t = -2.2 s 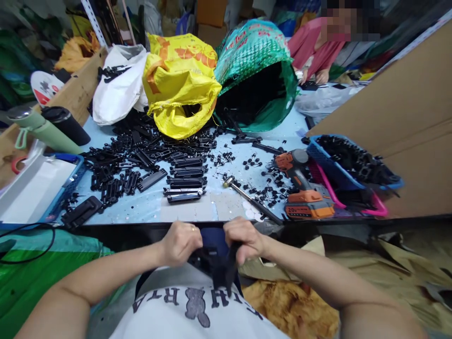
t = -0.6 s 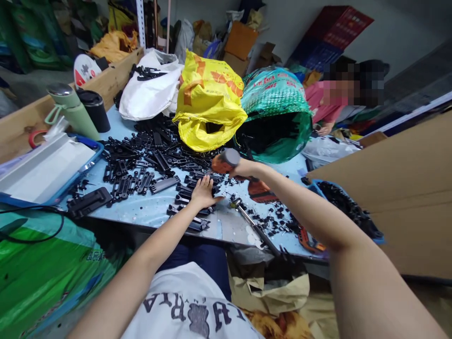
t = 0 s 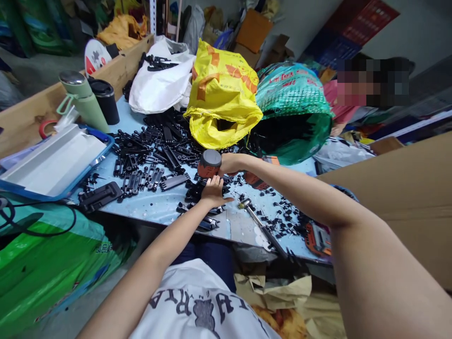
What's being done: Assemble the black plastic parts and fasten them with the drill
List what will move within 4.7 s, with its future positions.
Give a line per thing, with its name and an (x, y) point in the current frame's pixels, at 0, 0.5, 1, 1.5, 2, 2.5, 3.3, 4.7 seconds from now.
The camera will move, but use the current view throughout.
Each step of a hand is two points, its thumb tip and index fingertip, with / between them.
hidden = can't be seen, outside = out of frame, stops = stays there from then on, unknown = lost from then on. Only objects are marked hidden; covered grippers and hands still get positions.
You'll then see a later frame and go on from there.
orange and grey cordless drill: (211, 164) (201, 175) (197, 197) (184, 215) (244, 165) (246, 169) hidden hidden
left hand: (234, 200)/(221, 180) (233, 215)/(216, 194) (231, 220)/(219, 201) (231, 220)/(220, 198) (221, 189)/(219, 176) (217, 188)/(217, 176) (222, 226)/(213, 199) unknown
right hand: (221, 177)/(221, 175) (212, 189)/(213, 183) (214, 206)/(214, 203) (200, 218)/(200, 210) (244, 181)/(242, 176) (251, 184)/(250, 181) unknown

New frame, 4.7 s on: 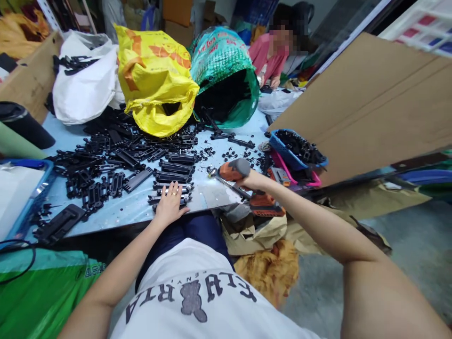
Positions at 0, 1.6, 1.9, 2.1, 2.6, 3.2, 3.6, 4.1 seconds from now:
bunch of assembled black plastic stands: (174, 179) (170, 194) (117, 201) hidden outside hidden hidden hidden
black plastic base plate: (138, 180) (138, 180) (138, 180) (138, 180) (138, 180) (138, 185) (148, 193) (181, 192)

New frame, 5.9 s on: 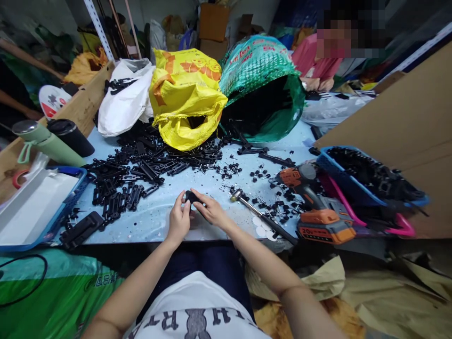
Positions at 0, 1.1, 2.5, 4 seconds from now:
black plastic base plate: (192, 198) (190, 222) (193, 218) (195, 219)
narrow black plastic support bar: hidden (216, 230) (225, 223) (215, 224)
small black plastic link arm: (185, 199) (202, 230) (186, 228) (186, 228)
left hand: (188, 204)/(185, 192) (205, 222)/(207, 214) (196, 176)/(198, 176) (175, 220)/(181, 215)
right hand: (195, 202)/(191, 188) (222, 235)/(225, 229) (235, 179)/(229, 175) (213, 216)/(211, 216)

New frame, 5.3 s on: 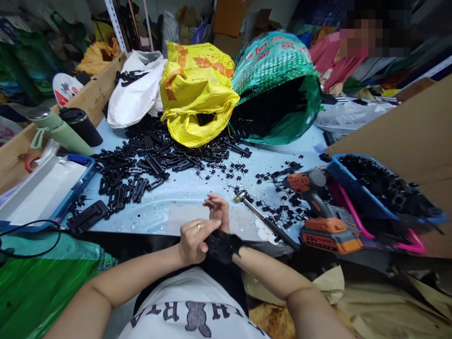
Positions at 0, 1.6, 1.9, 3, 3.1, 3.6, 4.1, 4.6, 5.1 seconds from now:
yellow woven sack: (198, 93) (201, 75) (204, 68) (199, 92) stops
long flat black plastic piece: hidden hidden hidden hidden hidden (172, 146) (197, 199) (205, 191) (197, 179)
left hand: (208, 250)/(225, 222) (183, 90)/(185, 91) (192, 48)/(190, 56) (139, 144)/(134, 140) (133, 152)/(128, 150) (120, 162)/(116, 159) (143, 166)/(140, 163) (177, 167)/(178, 159) (187, 184)/(188, 174)
right hand: (222, 211)/(212, 203) (217, 126)/(218, 128) (208, 113)/(215, 113) (163, 146)/(168, 146) (160, 148)/(166, 149) (174, 142)/(173, 149) (196, 211)/(198, 201) (211, 198)/(210, 189) (209, 172)/(206, 170)

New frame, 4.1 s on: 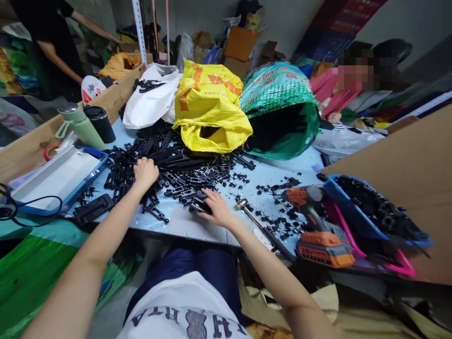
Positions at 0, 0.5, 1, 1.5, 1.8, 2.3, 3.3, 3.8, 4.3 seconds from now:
black plastic base plate: (223, 208) (223, 208) (223, 208) (223, 208) (223, 208) (223, 208) (223, 208) (213, 197) (211, 202)
long flat black plastic piece: (201, 202) (208, 196) (204, 183) (213, 207) (286, 187) outside hidden hidden hidden
left hand: (154, 167)/(150, 164) (184, 171)/(186, 163) (194, 186)/(196, 178) (199, 209)/(201, 199) (191, 209)/(195, 198) (183, 211)/(185, 207) (172, 212)/(173, 209) (152, 210)/(151, 206) (138, 177)/(133, 177)
right hand: (200, 213)/(202, 205) (214, 203)/(213, 195) (216, 177)/(212, 176) (229, 202)/(220, 204) (306, 198)/(299, 195) outside (354, 226)/(355, 215) (212, 201)/(211, 193) (208, 208)/(209, 200)

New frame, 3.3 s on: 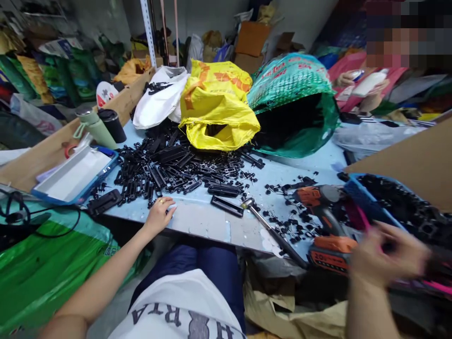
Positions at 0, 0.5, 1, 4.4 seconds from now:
black plastic base plate: (227, 206) (217, 195) (214, 198) (206, 214)
left hand: (175, 207)/(176, 204) (156, 205)/(155, 201) (144, 174)/(140, 174) (197, 218)/(198, 208)
right hand: (372, 227)/(374, 215) (215, 198)/(215, 190) (210, 204)/(212, 197) (206, 217)/(203, 213)

